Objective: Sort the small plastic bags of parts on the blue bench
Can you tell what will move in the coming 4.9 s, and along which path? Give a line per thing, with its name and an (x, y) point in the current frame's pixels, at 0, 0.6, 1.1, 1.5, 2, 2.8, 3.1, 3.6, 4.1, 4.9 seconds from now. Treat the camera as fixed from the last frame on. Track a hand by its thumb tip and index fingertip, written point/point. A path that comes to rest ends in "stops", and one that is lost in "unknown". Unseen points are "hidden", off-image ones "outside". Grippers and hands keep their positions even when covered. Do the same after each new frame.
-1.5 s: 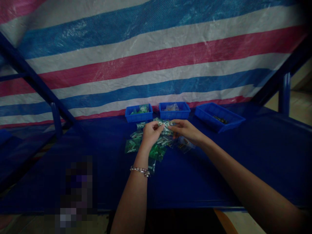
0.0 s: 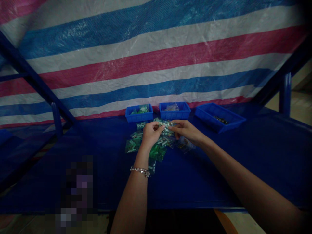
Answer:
left hand: (165, 127)/(164, 128) (160, 121)/(160, 123) (166, 124)/(165, 127) (165, 123)/(164, 125) (166, 124)/(165, 126) (165, 125)/(164, 126) stops
right hand: (168, 129)/(168, 129) (172, 124)/(172, 121) (175, 127)/(170, 123) (176, 122)/(171, 113) (175, 122)/(172, 117) (176, 119)/(172, 117) (176, 120)/(172, 117) (176, 120)/(173, 118) (176, 119)/(173, 118) (172, 120)/(169, 119)

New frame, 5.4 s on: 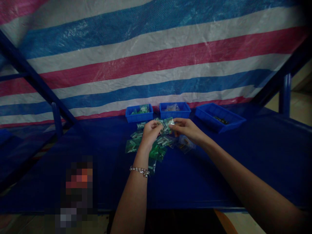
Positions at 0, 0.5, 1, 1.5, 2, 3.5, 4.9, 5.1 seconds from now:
small plastic bag of green parts: (167, 125) (167, 125) (168, 117) (141, 110) (141, 110) hidden hidden hidden
small clear plastic bag of brownish parts: (185, 142) (185, 142) (185, 142) (185, 142) (185, 142) (184, 140) (176, 129) (176, 128)
left hand: (163, 126)/(163, 125) (164, 126)/(163, 125) (160, 125)/(158, 121) (156, 130)/(158, 125) (159, 131)/(163, 129) (162, 134)/(166, 132) (176, 132)/(175, 135) (175, 129)/(175, 135)
right hand: (169, 127)/(168, 126) (169, 128)/(170, 127) (170, 118)/(172, 119) (151, 101)/(148, 105) (181, 121)/(180, 123) (185, 141)/(179, 136) (176, 129)/(177, 131) (176, 130)/(177, 132)

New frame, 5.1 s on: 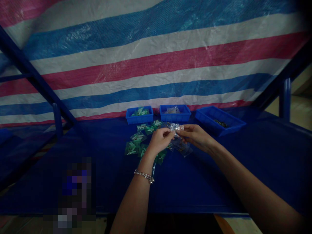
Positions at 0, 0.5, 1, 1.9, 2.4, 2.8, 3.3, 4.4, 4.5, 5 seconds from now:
small clear plastic bag of brownish parts: (176, 131) (176, 133) (175, 132) (173, 136) (174, 134) (174, 134) (171, 127) (174, 126) (174, 126) (171, 125)
left hand: (176, 132)/(176, 137) (175, 133)/(175, 139) (173, 135)/(173, 136) (172, 135)/(171, 135) (172, 133)/(172, 134) (173, 134)/(173, 135) (165, 128)/(164, 127) (176, 132)/(173, 133) (175, 132)/(173, 133) (169, 128)/(167, 130)
right hand: (176, 133)/(177, 134) (175, 132)/(176, 134) (175, 132)/(176, 135) (174, 135)/(174, 135) (174, 134)/(175, 135) (174, 133)/(174, 132) (179, 123)/(179, 126) (175, 131)/(177, 134) (176, 131)/(176, 134) (179, 123)/(176, 128)

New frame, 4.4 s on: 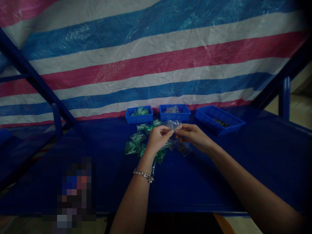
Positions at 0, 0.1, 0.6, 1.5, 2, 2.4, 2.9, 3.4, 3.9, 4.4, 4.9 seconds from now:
left hand: (176, 131)/(173, 132) (174, 132)/(173, 132) (168, 128)/(167, 130) (169, 130)/(174, 126) (174, 131)/(173, 135) (171, 128)/(169, 131) (168, 126)/(167, 129) (171, 131)/(171, 131) (167, 128)/(171, 121) (172, 129)/(171, 131) (173, 129)/(171, 133)
right hand: (175, 131)/(176, 133) (175, 131)/(176, 133) (178, 123)/(176, 128) (176, 130)/(177, 134) (175, 131)/(175, 133) (178, 125)/(176, 130) (179, 122)/(175, 133) (180, 121)/(172, 134) (175, 131)/(175, 133) stops

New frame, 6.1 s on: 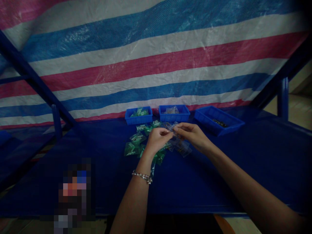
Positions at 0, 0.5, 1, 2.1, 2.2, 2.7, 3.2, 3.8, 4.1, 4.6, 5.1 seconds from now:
left hand: (174, 133)/(173, 137) (170, 134)/(169, 136) (170, 134)/(170, 137) (172, 132)/(170, 135) (172, 132)/(169, 135) (171, 131)/(169, 135) (171, 130)/(170, 132) (172, 128)/(172, 129) (171, 127)/(171, 125) (166, 125)/(171, 127) (171, 129)/(170, 125)
right hand: (175, 130)/(175, 132) (172, 134)/(172, 135) (173, 135)/(172, 135) (173, 131)/(172, 132) (173, 131)/(172, 131) (173, 135)/(173, 136) (175, 131)/(176, 134) (177, 127)/(176, 130) (177, 127)/(175, 130) (177, 127)/(174, 128) (177, 128)/(173, 122)

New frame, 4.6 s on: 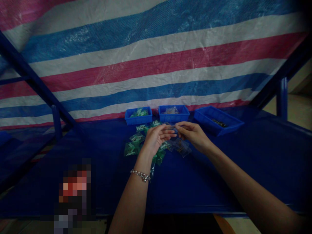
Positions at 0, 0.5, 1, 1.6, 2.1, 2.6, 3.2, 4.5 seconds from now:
left hand: (166, 125)/(171, 128) (171, 129)/(169, 125) (168, 129)/(168, 128) (170, 129)/(168, 128) (163, 122)/(169, 130) (169, 130)/(170, 134) (170, 129)/(170, 134) (170, 130)/(170, 132)
right hand: (176, 127)/(174, 128) (176, 128)/(173, 123) (174, 128)/(172, 131) (174, 130)/(173, 131) (176, 129)/(174, 128) (174, 132)/(172, 130) (175, 127)/(174, 132) (172, 131)/(175, 135)

